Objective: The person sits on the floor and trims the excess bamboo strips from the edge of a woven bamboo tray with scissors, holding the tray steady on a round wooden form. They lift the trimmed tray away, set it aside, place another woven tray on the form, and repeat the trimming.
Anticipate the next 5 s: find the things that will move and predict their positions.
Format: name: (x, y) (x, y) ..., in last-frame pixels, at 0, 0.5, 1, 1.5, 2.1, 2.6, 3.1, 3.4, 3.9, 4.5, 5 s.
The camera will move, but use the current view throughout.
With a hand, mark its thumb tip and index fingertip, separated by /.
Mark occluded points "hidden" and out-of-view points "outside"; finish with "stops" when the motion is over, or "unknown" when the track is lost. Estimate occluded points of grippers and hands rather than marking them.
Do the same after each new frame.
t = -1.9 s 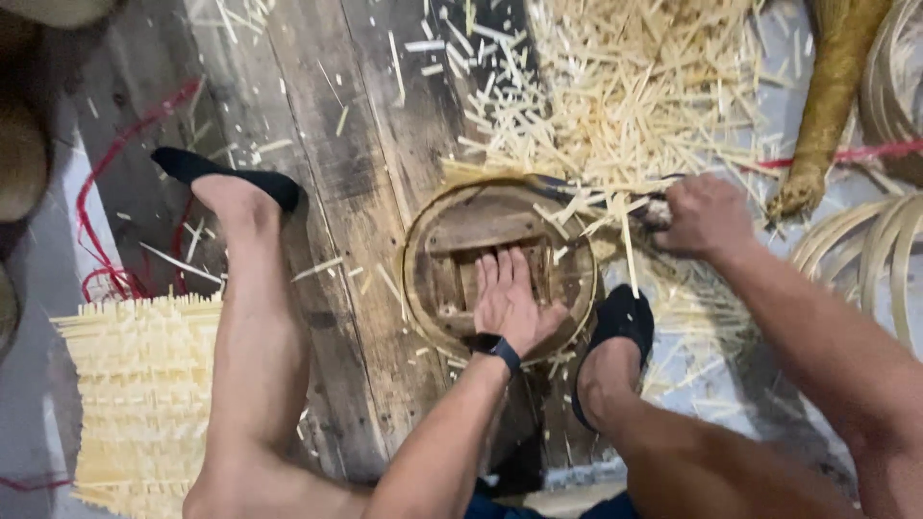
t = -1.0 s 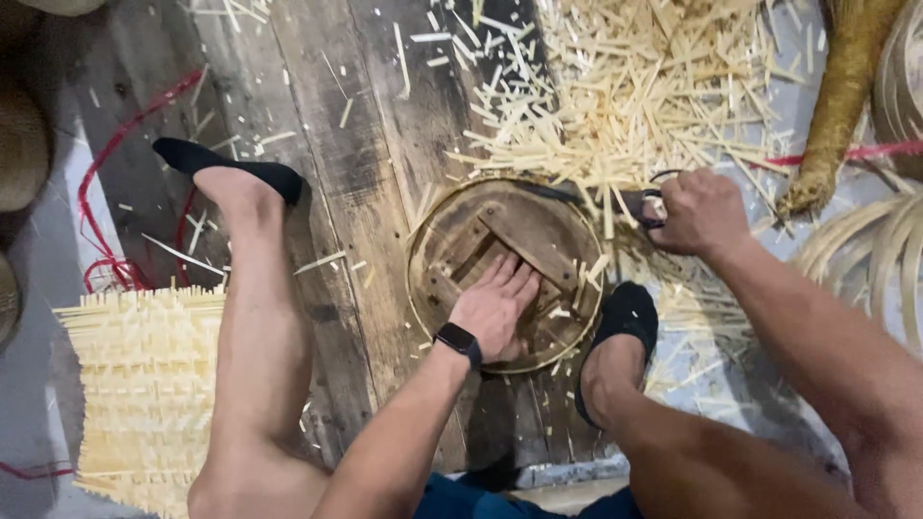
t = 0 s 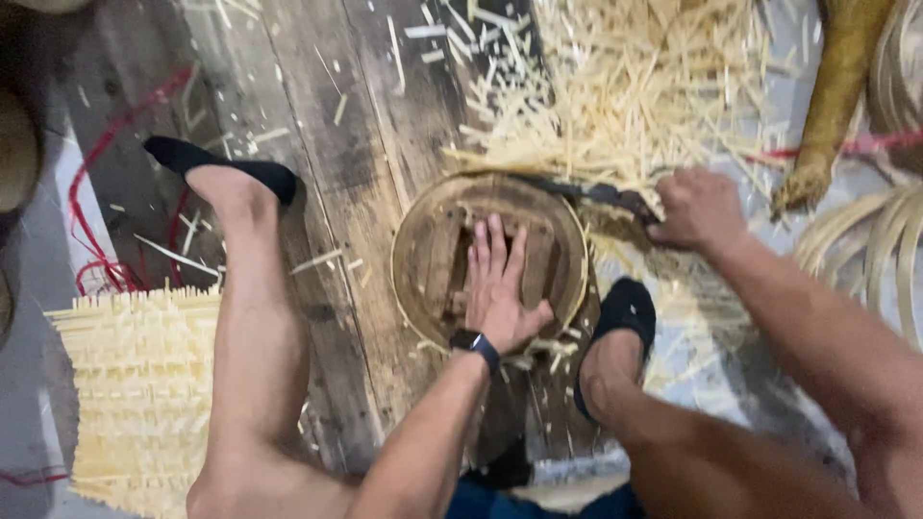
large black scissors: (613, 198) (613, 193) (622, 195) (650, 156) (621, 195) (605, 190) (678, 163) stops
round wooden form: (490, 264) (493, 265) (498, 263) (499, 268) (508, 273) (518, 273) (519, 280) (523, 278) (512, 279) (516, 268) (510, 236)
round woven bamboo tray: (490, 265) (494, 266) (499, 264) (502, 268) (514, 271) (522, 271) (521, 279) (525, 276) (514, 278) (514, 270) (506, 239)
left hand: (546, 300)/(519, 220) (528, 327)/(542, 243) (582, 293)/(508, 235) (564, 316)/(516, 250) (545, 354)/(536, 271) (537, 369)/(546, 282) (500, 190)/(499, 186) (536, 183)/(525, 189) (437, 216)/(430, 224) (430, 296)/(434, 296) (484, 327)/(475, 325)
right hand: (654, 222)/(671, 195) (654, 212)/(671, 188) (646, 219)/(673, 193) (670, 190)/(702, 185) (663, 206)/(681, 204) (626, 222)/(670, 188) (676, 221)/(721, 177) (595, 251)/(606, 256) (595, 290)/(616, 265) (608, 281)/(612, 271) (603, 271)/(610, 275)

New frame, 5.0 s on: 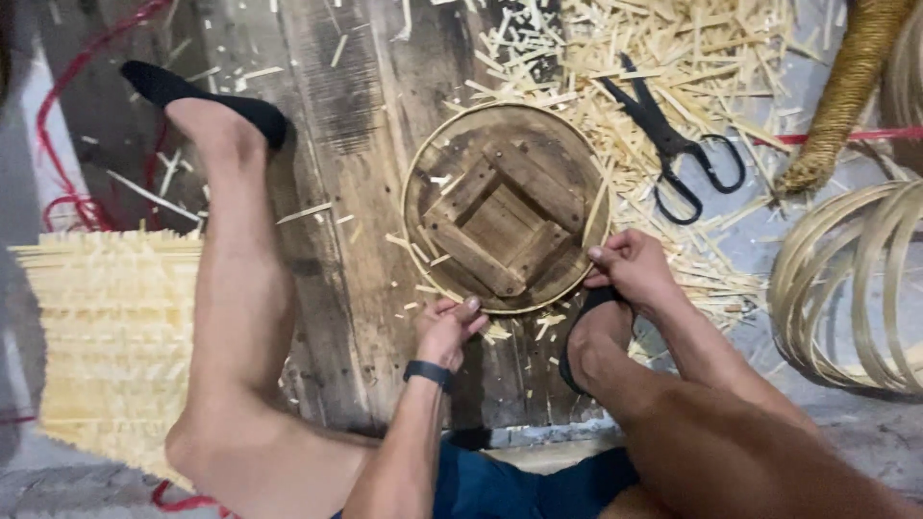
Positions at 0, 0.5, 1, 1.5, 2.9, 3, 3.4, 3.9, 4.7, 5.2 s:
round wooden form: (506, 208) (497, 231) (617, 227) (672, 226) hidden hidden hidden (466, 216) hidden hidden
round woven bamboo tray: (506, 208) (497, 233) (456, 245) outside stops
woven bamboo mat: (115, 343) (115, 343) (115, 343) (115, 343) (452, 226) (480, 210) (499, 196) (534, 248) (515, 210) (502, 229)
left hand: (471, 301)/(461, 299) (446, 296)/(426, 292) (419, 313)/(425, 316) (408, 133)/(400, 119) (472, 326)/(474, 316) (491, 320)/(482, 306) (410, 222)/(397, 225) (539, 317)/(543, 318) (415, 230)/(397, 224) (382, 219)/(326, 199)
right hand: (596, 251)/(602, 255) (546, 251)/(554, 219) (696, 230)/(650, 219) (745, 232)/(695, 199) (625, 191)/(622, 196) (616, 202)/(627, 201) (552, 228)/(565, 193) (517, 259)/(518, 213) (796, 229)/(882, 198) outside

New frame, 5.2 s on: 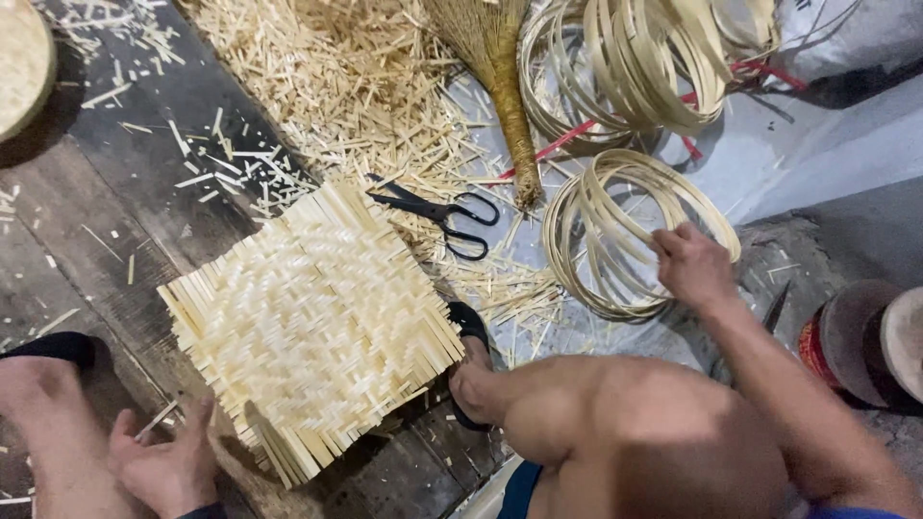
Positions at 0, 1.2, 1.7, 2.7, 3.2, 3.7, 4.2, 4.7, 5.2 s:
woven bamboo mat: (314, 329) (314, 329) (314, 329) (314, 329) (314, 329) (314, 329) (314, 329) (320, 302) (341, 309)
thin bamboo hoop: (649, 231) (382, 270) (291, 293) (323, 322) (304, 308) (318, 306) (343, 312) (341, 312) (351, 317)
thin bamboo hoop: hidden (404, 255) (658, 217) (650, 212) stops
left hand: (205, 401)/(133, 420) (205, 333)/(240, 329) (118, 403)/(157, 428) (172, 423)/(194, 405) (212, 391)/(193, 380) (234, 381)/(227, 375) (262, 381)/(260, 375) (256, 230)/(256, 222) (271, 223)/(281, 239)
right hand: (653, 242)/(654, 239) (401, 133)/(385, 137) (699, 122)/(723, 116) (344, 217)/(357, 249) (367, 257)/(364, 236) (371, 250)/(374, 237) (403, 258)/(407, 249) (334, 428)/(305, 369) (287, 212)/(290, 212)

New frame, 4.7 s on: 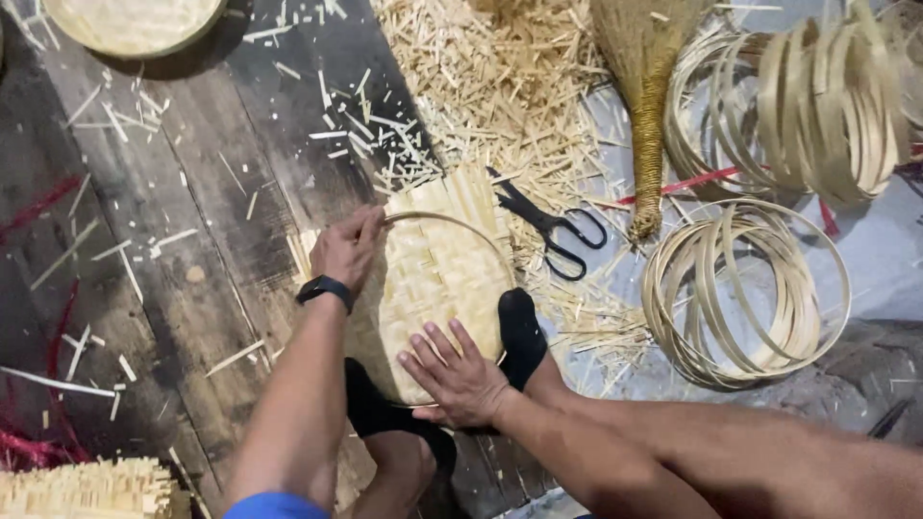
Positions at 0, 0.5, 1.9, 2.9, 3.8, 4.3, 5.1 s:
large black scissors: (542, 222) (542, 222) (542, 222) (542, 222) (536, 242) (483, 245) (462, 228)
round wooden form: hidden hidden hidden (435, 294) (418, 295) (409, 302) (416, 302)
woven bamboo mat: (425, 296) (434, 295) (413, 306) (437, 307) (418, 307) (407, 314) (410, 317)
thin bamboo hoop: (430, 307) (435, 313) (413, 306) (438, 309) (418, 307) (407, 314) (410, 317)
left hand: (383, 213)/(380, 204) (390, 207)/(389, 223) (301, 317)/(296, 325) (250, 321)/(311, 296) (454, 250)/(371, 258) (466, 309)/(415, 248) (472, 322)/(429, 255)
right hand: (414, 422)/(402, 357) (415, 201)/(413, 201) (539, 201)/(541, 198) (534, 202)/(493, 231) (555, 279)/(558, 263) (514, 268)/(529, 247) (492, 237)/(515, 222)

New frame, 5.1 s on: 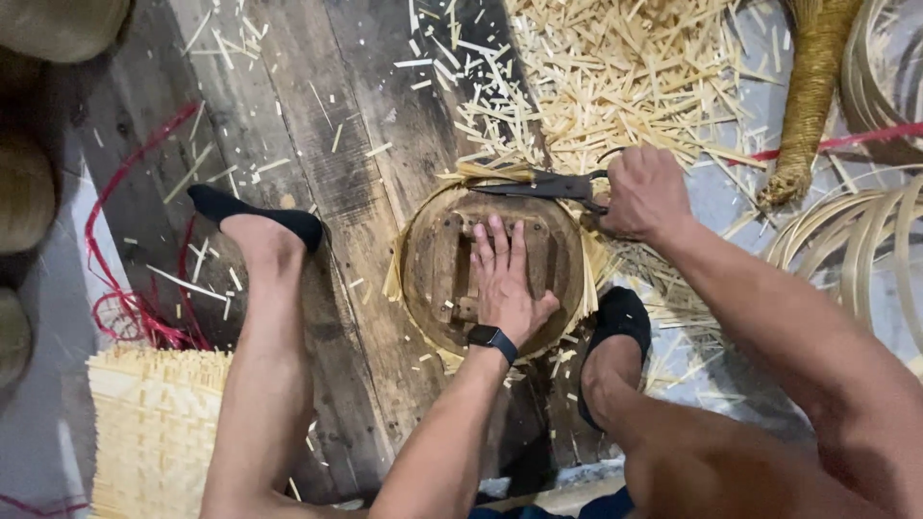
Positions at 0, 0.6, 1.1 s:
large black scissors: (565, 187) (589, 200) (595, 227)
left hand: (549, 300)/(515, 222) (521, 325)/(538, 246) (559, 240)/(482, 234)
right hand: (600, 204)/(636, 188) (622, 208)/(643, 199) (614, 254)/(658, 225)

